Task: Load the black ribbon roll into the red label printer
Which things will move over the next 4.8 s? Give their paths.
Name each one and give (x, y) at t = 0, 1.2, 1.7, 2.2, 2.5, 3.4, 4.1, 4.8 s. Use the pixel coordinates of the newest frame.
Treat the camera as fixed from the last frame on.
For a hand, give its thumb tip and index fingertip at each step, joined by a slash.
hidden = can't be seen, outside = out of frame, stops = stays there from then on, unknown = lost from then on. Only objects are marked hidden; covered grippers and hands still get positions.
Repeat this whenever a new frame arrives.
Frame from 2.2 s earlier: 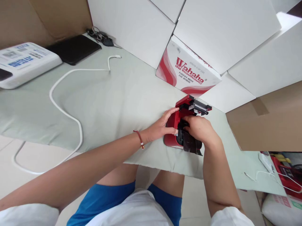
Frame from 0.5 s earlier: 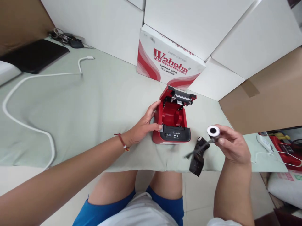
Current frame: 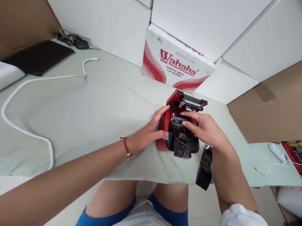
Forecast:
black ribbon roll: (181, 121) (177, 124) (185, 146) (185, 138) (185, 138) (179, 126) (209, 143) (180, 165)
left hand: (168, 134)/(171, 106) (170, 158)/(180, 154) (172, 155)/(181, 155) (167, 140)/(178, 131) (169, 136)/(170, 106) (169, 134)/(168, 103) (169, 133)/(170, 105) (169, 133)/(171, 106)
right hand: (183, 122)/(178, 116) (209, 107)/(205, 94) (199, 133)/(187, 130) (198, 132)/(187, 130) (196, 143)/(187, 133) (182, 125)/(176, 123) (209, 143)/(207, 140) (210, 152)/(207, 147)

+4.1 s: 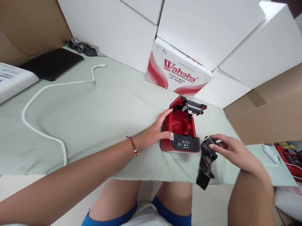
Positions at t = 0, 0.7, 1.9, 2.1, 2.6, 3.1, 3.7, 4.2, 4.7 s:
black ribbon roll: (205, 171) (210, 152) (175, 128) (177, 125) (183, 128) (190, 143) (188, 145) (182, 129) (183, 125)
black ribbon roll: (210, 143) (184, 163) stops
left hand: (173, 134)/(173, 109) (173, 134)/(174, 110) (174, 135)/(174, 107) (174, 134)/(172, 107) (182, 88)/(184, 91) (173, 128)/(182, 130) (178, 138)/(179, 114) (176, 138)/(172, 107) (176, 138)/(172, 107)
right hand: (210, 144)/(207, 141) (209, 153)/(206, 149) (183, 136)/(177, 129) (181, 160)/(179, 150) (186, 156)/(181, 148) (187, 156)/(182, 150) (189, 159)/(184, 154) (191, 156)/(186, 151) (213, 123)/(211, 122)

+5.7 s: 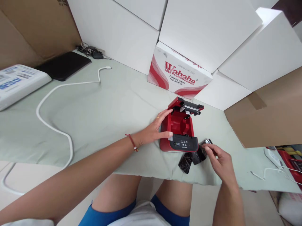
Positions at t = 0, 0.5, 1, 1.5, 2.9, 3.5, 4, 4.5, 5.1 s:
black ribbon roll: (187, 160) (188, 156) (175, 125) (173, 126) (183, 144) (183, 144) (179, 128) (193, 157) (182, 179)
left hand: (174, 135)/(173, 110) (174, 134)/(174, 110) (171, 129)/(174, 112) (178, 155)/(187, 148) (174, 137)/(176, 112) (174, 139)/(173, 109) (175, 138)/(173, 110) stops
right hand: (206, 148)/(201, 149) (195, 157)/(190, 155) (179, 127)/(173, 122) (195, 113)/(190, 109) (190, 154)/(185, 142) (195, 136)/(188, 137) (181, 130)/(178, 127) (197, 147)/(194, 144) (209, 143)/(210, 140)

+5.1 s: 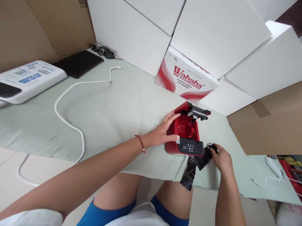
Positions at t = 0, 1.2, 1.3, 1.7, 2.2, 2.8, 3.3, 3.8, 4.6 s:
red label printer: (185, 130) (184, 130) (184, 130) (186, 130) (189, 135) (187, 135) (186, 134) (186, 133) (185, 130)
black ribbon roll: (213, 149) (185, 130) (183, 130) (187, 130) (195, 146) (195, 148) (195, 149) (189, 133) (185, 132)
left hand: (181, 139)/(181, 114) (181, 139)/(181, 113) (182, 139)/(181, 113) (179, 115)/(178, 102) (185, 114)/(189, 121) (179, 131)/(187, 130) (180, 139)/(179, 112) unknown
right hand: (212, 148)/(212, 144) (186, 128)/(180, 124) (191, 133)/(186, 129) (192, 160)/(189, 150) (192, 162)/(190, 151) (191, 161)/(189, 152) (192, 161)/(190, 152) (203, 157)/(196, 151) (190, 130)/(185, 127)

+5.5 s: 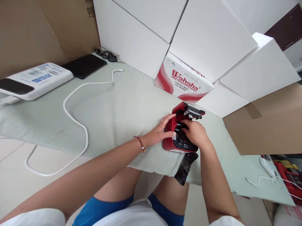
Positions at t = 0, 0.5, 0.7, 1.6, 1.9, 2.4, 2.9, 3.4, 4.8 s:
black ribbon roll: (181, 128) (180, 127) (180, 127) (208, 128) (207, 146) (186, 158) (189, 148) stops
black ribbon roll: (190, 158) (190, 158) (190, 158) (190, 158) (190, 158) (190, 158) (192, 160) (186, 126) (181, 129)
left hand: (176, 134)/(177, 115) (176, 134)/(177, 114) (176, 134)/(177, 113) (178, 135)/(178, 114) (178, 135)/(178, 114) (177, 135)/(177, 114) (177, 135)/(178, 114) (176, 134)/(177, 114) (177, 151)/(186, 146)
right hand: (185, 129)/(180, 121) (184, 129)/(181, 122) (184, 129)/(181, 122) (216, 134)/(216, 129) (212, 147)/(213, 146) (196, 153)/(195, 149) (194, 160)/(190, 154) (186, 128)/(182, 122) (212, 119)/(207, 108)

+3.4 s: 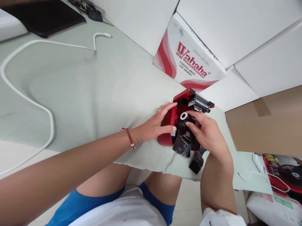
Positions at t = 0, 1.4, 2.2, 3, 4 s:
black ribbon roll: (187, 119) (181, 123) (187, 140) (181, 122) (220, 137)
left hand: (175, 129)/(178, 104) (175, 149)/(187, 145) (173, 131)/(185, 124) (173, 132)/(175, 99) (172, 131)/(179, 103)
right hand: (187, 122)/(183, 113) (223, 114)/(218, 99) (195, 139)/(191, 129) (192, 150)/(187, 146) (214, 139)/(212, 136)

